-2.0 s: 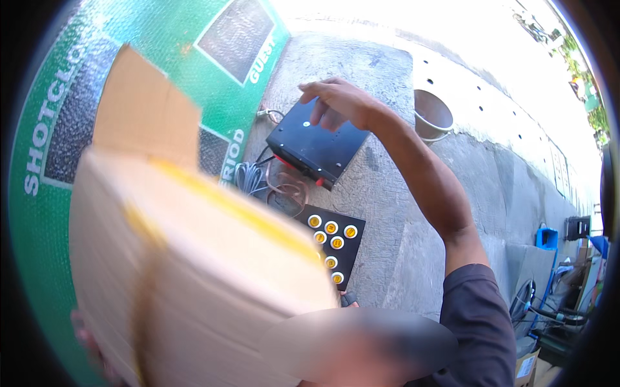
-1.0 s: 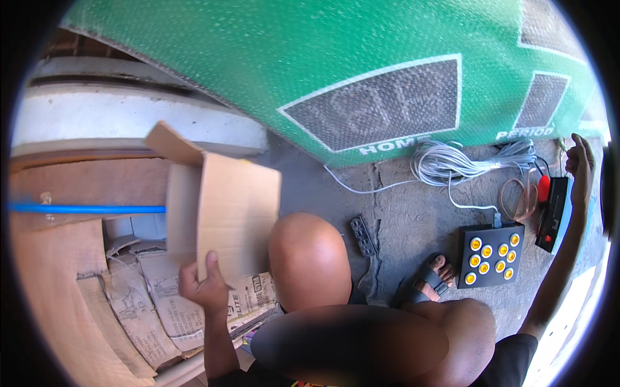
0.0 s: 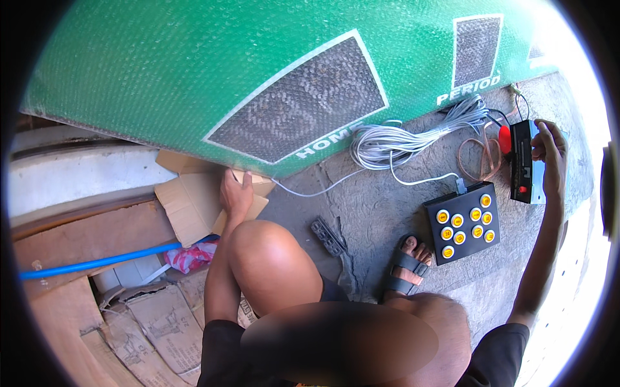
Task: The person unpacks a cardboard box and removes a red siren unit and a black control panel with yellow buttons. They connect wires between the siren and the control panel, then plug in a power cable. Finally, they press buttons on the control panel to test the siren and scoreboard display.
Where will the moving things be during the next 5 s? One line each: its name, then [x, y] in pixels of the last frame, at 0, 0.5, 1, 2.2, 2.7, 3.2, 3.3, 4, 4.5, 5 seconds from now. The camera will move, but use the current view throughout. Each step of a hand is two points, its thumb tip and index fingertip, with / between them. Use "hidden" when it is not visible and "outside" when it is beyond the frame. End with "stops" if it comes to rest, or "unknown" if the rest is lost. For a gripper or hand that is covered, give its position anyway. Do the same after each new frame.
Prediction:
open brown cardboard box: [205, 198] [206, 198] [205, 196] [563, 284] [549, 211] [473, 343] [477, 309] [526, 259] stops
red twin-horn siren on black base: [523, 161] [523, 161] [523, 161] [523, 161] [523, 161] [523, 161] [523, 161] [523, 161] [534, 162] [556, 167]
left hand: [249, 175]/[235, 172] [252, 181]/[236, 173] [250, 177]/[225, 164] unknown
right hand: [542, 124]/[534, 122] [533, 116]/[525, 116] [545, 133]/[538, 132] outside/[220, 366] [546, 309]/[546, 305] [466, 338]/[465, 343] [471, 311]/[472, 316] [546, 213]/[540, 217] [549, 190]/[537, 184] [555, 202]/[573, 208]

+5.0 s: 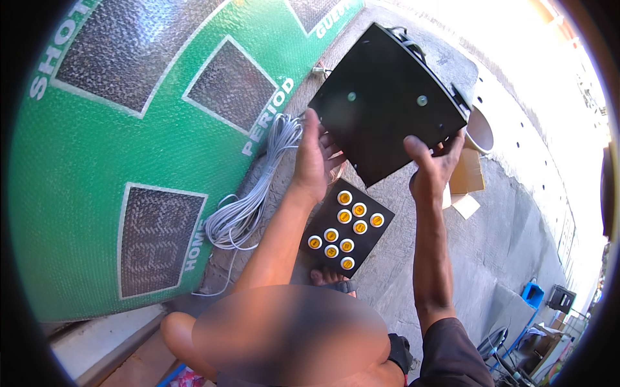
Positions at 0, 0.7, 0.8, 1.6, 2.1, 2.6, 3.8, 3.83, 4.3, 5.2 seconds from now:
red twin-horn siren on black base: [387, 104] [266, 269] [265, 269] [259, 290] [251, 301] [264, 271] [300, 273] stops
coiled grey cable bundle: [252, 193] [252, 193] [252, 193] [252, 193] [252, 193] [252, 193] [252, 193] [252, 193] [263, 204] [236, 224]
thin black cord with black plug: hidden [334, 140] [334, 140] [334, 140] [334, 140] [334, 140] [334, 140] [334, 140] [331, 136] [391, 89]
left hand: [306, 109]/[342, 119] [234, 302]/[274, 283] [234, 308]/[270, 291] [211, 253]/[246, 254] [195, 280]/[227, 280] [222, 255]/[252, 251] [253, 266]/[252, 251] [246, 262]/[240, 243] [246, 224]/[243, 214] [206, 249]/[198, 235]
right hand: [405, 140]/[445, 116] [317, 324]/[291, 330] [328, 322]/[304, 327] [276, 290]/[253, 251] [263, 280]/[258, 257] [281, 250]/[276, 247] [328, 235]/[337, 231] [329, 233]/[337, 228] [326, 102]/[328, 100] [395, 84]/[394, 74]

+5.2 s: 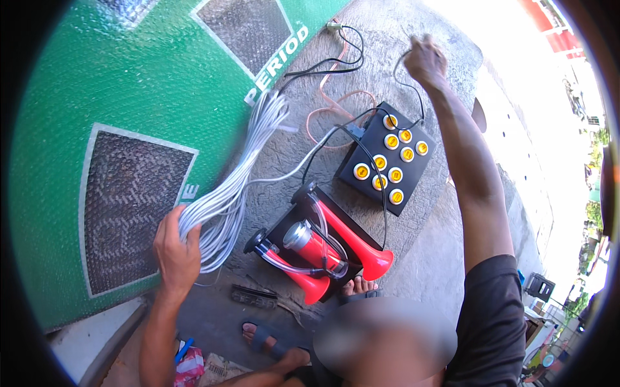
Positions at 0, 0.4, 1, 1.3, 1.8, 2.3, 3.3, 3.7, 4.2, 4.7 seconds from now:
coiled grey cable bundle: [232, 189] [233, 187] [233, 201] stops
black power cable with white plug adapter: [333, 27] [333, 27] [235, 202] [255, 209] [191, 206] [168, 231] [396, 189] [392, 204] [300, 187] [258, 151]
thin black cord with black plug: [407, 56] [359, 61] [259, 186] [286, 195] [498, 144] [392, 78] [419, 115] stops
black power strip: [254, 296] [254, 296] [254, 296] [254, 296] [254, 296] [254, 296] [254, 296] [254, 296] [254, 296] [244, 274]
left hand: [194, 223]/[183, 205] [189, 213]/[179, 202] [208, 204]/[197, 150] [271, 214]/[271, 188] [198, 207]/[205, 201] [176, 235]/[180, 225] [104, 293]/[104, 285] [99, 287]/[107, 269] [201, 289]/[182, 292] [258, 267]/[227, 260]
right hand: [414, 51]/[411, 43] [358, 56]/[362, 56] [265, 177]/[252, 170] [287, 207]/[276, 191] [511, 94]/[509, 89] [399, 81]/[398, 67] [364, 127]/[358, 138] [354, 124]/[344, 138] [316, 139]/[295, 105] [289, 130]/[298, 112]

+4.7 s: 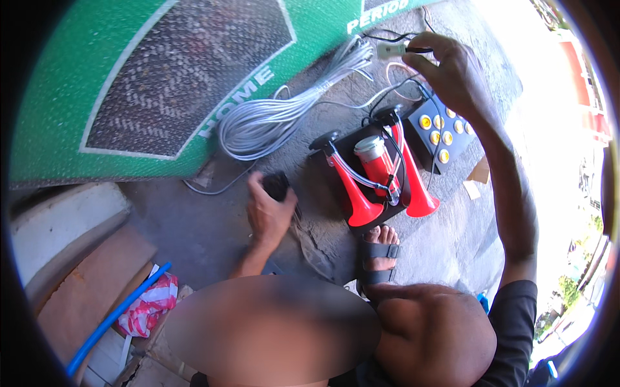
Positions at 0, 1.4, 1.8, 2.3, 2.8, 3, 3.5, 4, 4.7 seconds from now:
black power cable with white plug adapter: [390, 50] [332, 76] [358, 97] stops
black power strip: [277, 188] [272, 148] [292, 180] [307, 187] [335, 178] [335, 178] [335, 178] [335, 178] hidden
copper speaker wire: [402, 79] [402, 79] [402, 79] [409, 77] [500, 87] [462, 63] [437, 75] [460, 143] [446, 136]
left hand: [290, 187]/[257, 171] [278, 135]/[275, 128] [301, 177]/[282, 162] [300, 173]/[278, 151] [393, 78]/[383, 48] [475, 48]/[471, 57] [350, 25]/[342, 33] [458, 185]/[474, 134] [457, 174]/[462, 151]
right hand: [407, 53]/[411, 46] [334, 85]/[342, 88] [426, 65]/[430, 58] [416, 66]/[420, 60] [497, 39]/[482, 36] [482, 47]/[468, 34] [526, 107]/[524, 100] [496, 161]/[494, 127] [458, 177]/[476, 143]

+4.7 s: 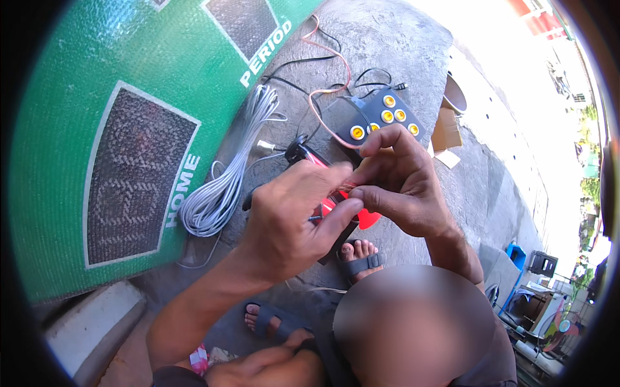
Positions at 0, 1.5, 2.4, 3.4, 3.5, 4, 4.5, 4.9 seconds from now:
copper speaker wire: [341, 150] [331, 162] [329, 163] [331, 172] [334, 173] [332, 172] [324, 177] [322, 190]
left hand: [346, 191]/[341, 167] [314, 185]/[316, 166] [306, 196]/[313, 177] [300, 192]/[311, 180] [303, 194]/[314, 182] [321, 186]/[318, 185] [309, 183]/[320, 203] [316, 189]/[334, 168]
right hand: [357, 188]/[364, 145] [347, 167]/[375, 140] [344, 167]/[374, 148] [345, 165]/[376, 151] [344, 165]/[375, 153] [344, 172]/[376, 155] [342, 178]/[371, 167] [338, 192]/[367, 155]

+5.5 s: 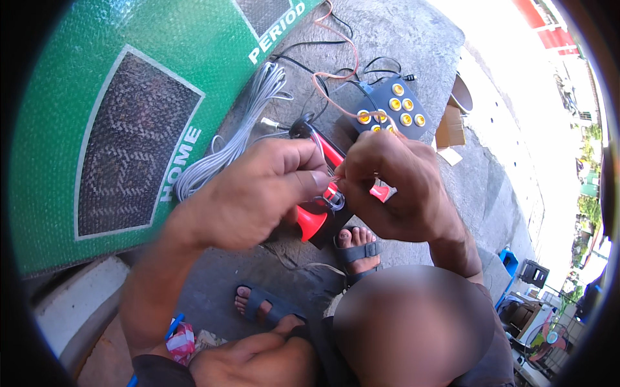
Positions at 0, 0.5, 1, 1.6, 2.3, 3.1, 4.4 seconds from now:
copper speaker wire: [337, 174] [350, 181] [348, 187] [350, 181] [352, 157] [363, 127] [301, 106]
left hand: [327, 175]/[318, 183] [313, 187]/[328, 168] [325, 187]/[320, 183] [319, 183]/[331, 165] [340, 159]/[335, 161] [337, 221]/[339, 207] [245, 174]/[257, 156]
right hand: [345, 181]/[351, 170] [365, 185]/[374, 158] [358, 188]/[376, 160] [363, 182]/[372, 160] [366, 154]/[368, 156] [383, 149]/[390, 146] [253, 130]/[250, 123]

